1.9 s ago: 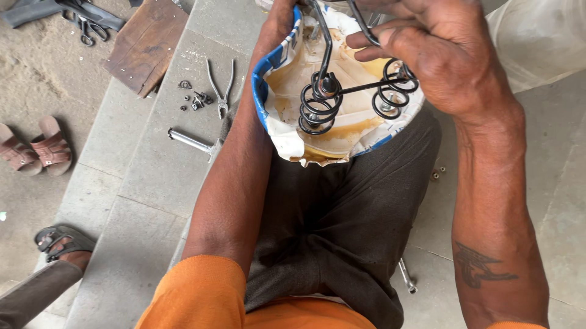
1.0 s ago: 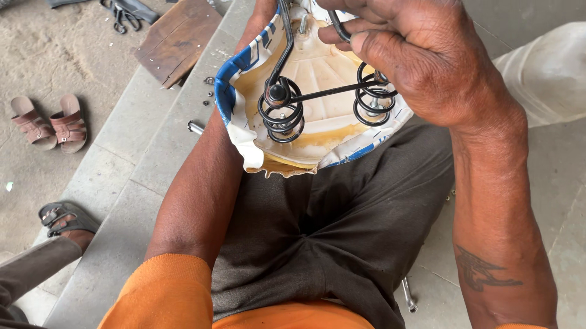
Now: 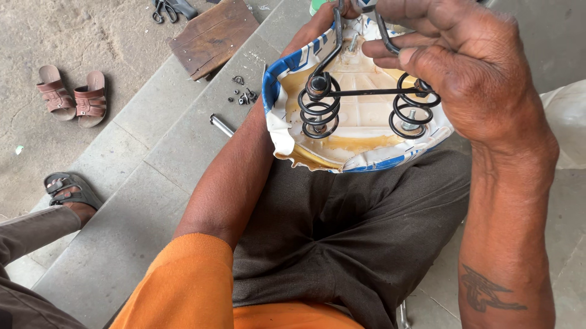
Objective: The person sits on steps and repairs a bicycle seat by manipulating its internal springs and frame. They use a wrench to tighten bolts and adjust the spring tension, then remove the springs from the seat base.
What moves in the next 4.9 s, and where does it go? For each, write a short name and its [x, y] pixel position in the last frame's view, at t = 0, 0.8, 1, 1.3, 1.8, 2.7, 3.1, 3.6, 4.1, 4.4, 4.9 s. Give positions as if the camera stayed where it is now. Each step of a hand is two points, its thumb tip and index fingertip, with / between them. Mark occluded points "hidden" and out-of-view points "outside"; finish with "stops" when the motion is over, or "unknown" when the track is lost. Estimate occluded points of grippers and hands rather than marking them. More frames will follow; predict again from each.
blue and white bicycle seat with springs: [357, 93] [358, 96] [357, 101] [362, 109] [356, 111] [356, 111] [357, 108] [344, 106] [341, 94] [357, 67] outside
left hand: [357, 55]/[349, 6] [350, 54]/[341, 3] [345, 43]/[343, 1] [344, 16]/outside [348, 42]/outside [351, 48]/[354, 8] [347, 54]/[358, 21] [338, 51]/[350, 17] [319, 49]/[335, 7] [297, 12]/outside [341, 30]/[328, 9]
right hand: [413, 54]/[385, 4] [414, 54]/[388, 14] [413, 70]/[388, 24] [429, 99]/[416, 44] [469, 112]/[488, 79] [411, 148]/[443, 89] [417, 148]/[432, 83] [400, 126]/[418, 76] [377, 97]/[399, 55] [417, 72]/[431, 43] [400, 40]/[428, 4]

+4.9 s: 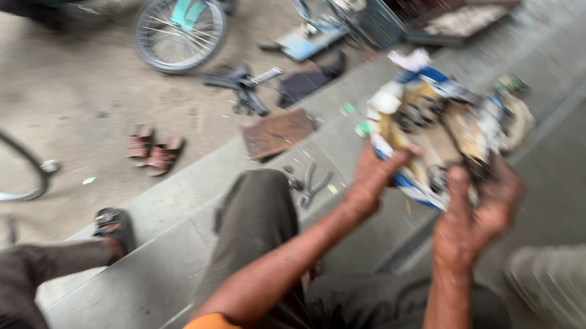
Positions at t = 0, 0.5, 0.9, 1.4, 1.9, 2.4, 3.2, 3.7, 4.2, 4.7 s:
blue and white bicycle seat with springs: [435, 137] [393, 141] [404, 130] [379, 119] [353, 125] [310, 96] [152, 93] [191, 125] [118, 201] [97, 212]
left hand: [411, 153]/[400, 135] [350, 136]/[362, 139] [346, 136]/[361, 135] [341, 130]/[347, 129] [339, 132]/[344, 129] [289, 115]/[286, 115] [137, 120]/[143, 124] [159, 150]/[159, 151] [241, 223]/[239, 219] [251, 251]/[247, 239]
right hand: [463, 175]/[484, 158] [422, 177]/[441, 149] [418, 190]/[432, 161] [428, 170]/[432, 152] [369, 133]/[340, 129] [457, 172]/[442, 171] [391, 170]/[383, 166] [316, 162]/[317, 162] [291, 181]/[292, 181] [303, 189]/[303, 188]

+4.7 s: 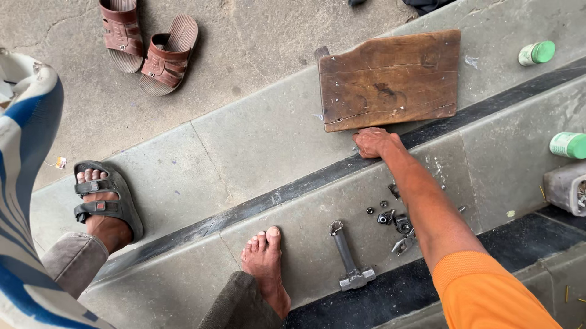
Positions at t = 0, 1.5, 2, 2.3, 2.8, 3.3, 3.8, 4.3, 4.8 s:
blue and white bicycle seat with springs: [26, 201] hidden hidden outside outside outside outside outside outside
silver open-ended wrench: [357, 149] hidden hidden outside outside outside outside outside outside

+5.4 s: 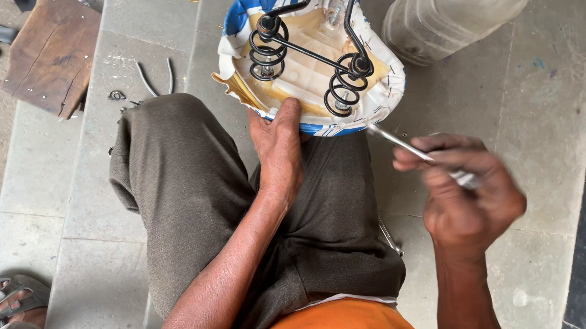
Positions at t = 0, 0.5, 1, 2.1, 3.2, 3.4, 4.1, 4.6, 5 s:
blue and white bicycle seat with springs: [309, 66] [308, 63] [309, 65] [310, 66] [328, 75] [330, 75] [323, 74] [333, 76] [339, 67]
silver open-ended wrench: [417, 153] [384, 122] [364, 122] [407, 127] [410, 108] [395, 126] [387, 141] [404, 139] [429, 146]
left hand: [291, 103]/[276, 87] [291, 103]/[271, 84] [292, 105]/[272, 83] [299, 107]/[278, 94] [322, 117]/[283, 94] [321, 112]/[286, 92] [319, 112]/[287, 96] [326, 114]/[291, 92] [327, 108]/[293, 77]
right hand: [429, 162]/[434, 157] [418, 148]/[404, 143] [388, 145]/[375, 129] [430, 136]/[433, 126] [424, 116]/[419, 110] [425, 132]/[413, 117] [410, 158]/[405, 146] [409, 138]/[410, 126] [449, 155]/[446, 144]

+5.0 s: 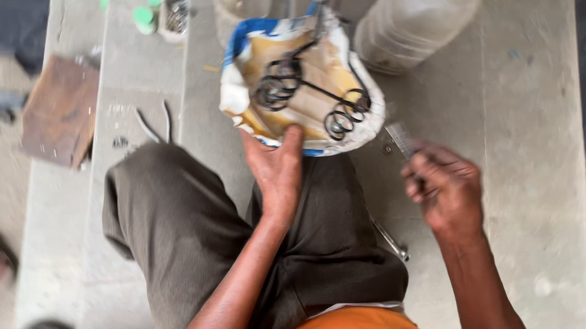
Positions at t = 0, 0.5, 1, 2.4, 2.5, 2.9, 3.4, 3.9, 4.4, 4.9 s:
blue and white bicycle seat with springs: [300, 87] [367, 45] [407, 61] [412, 75] [419, 85] [396, 86] [383, 77] [403, 91] [372, 96] [406, 92]
silver open-ended wrench: [403, 146] [428, 150] [422, 164] [450, 159] [466, 120] [435, 168] [403, 166] [440, 120] hidden hidden
left hand: [295, 125]/[262, 102] [351, 102]/[330, 80] [385, 120]/[366, 103] [379, 118]/[367, 97] [380, 124]/[369, 99] [369, 113]/[356, 93] [363, 109]/[342, 89] [383, 102]/[363, 89] [396, 110]/[380, 106] [382, 103]/[368, 106]
right hand: [423, 152]/[419, 142] [441, 168]/[434, 151] [434, 179]/[424, 154] [448, 159]/[452, 152] [490, 124]/[497, 114] [455, 179]/[451, 167] [418, 180]/[413, 168] [425, 121]/[425, 117] unknown

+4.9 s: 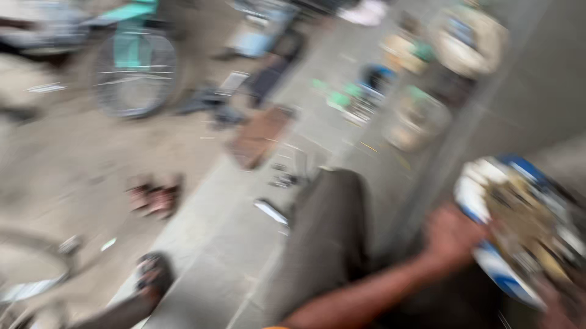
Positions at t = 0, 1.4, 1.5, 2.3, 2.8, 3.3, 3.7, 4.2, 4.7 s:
blue and white bicycle seat with springs: [522, 224] [497, 222] [493, 221] [481, 217] [482, 212] [481, 206] [479, 211] [475, 219] [480, 211]
left hand: [489, 222]/[475, 222] [460, 278]/[472, 251] [462, 276]/[475, 254] [482, 275]/[473, 242] [475, 266]/[466, 234] [471, 264]/[467, 227] [474, 267]/[472, 237] [478, 271]/[474, 233] [477, 272]/[474, 239]

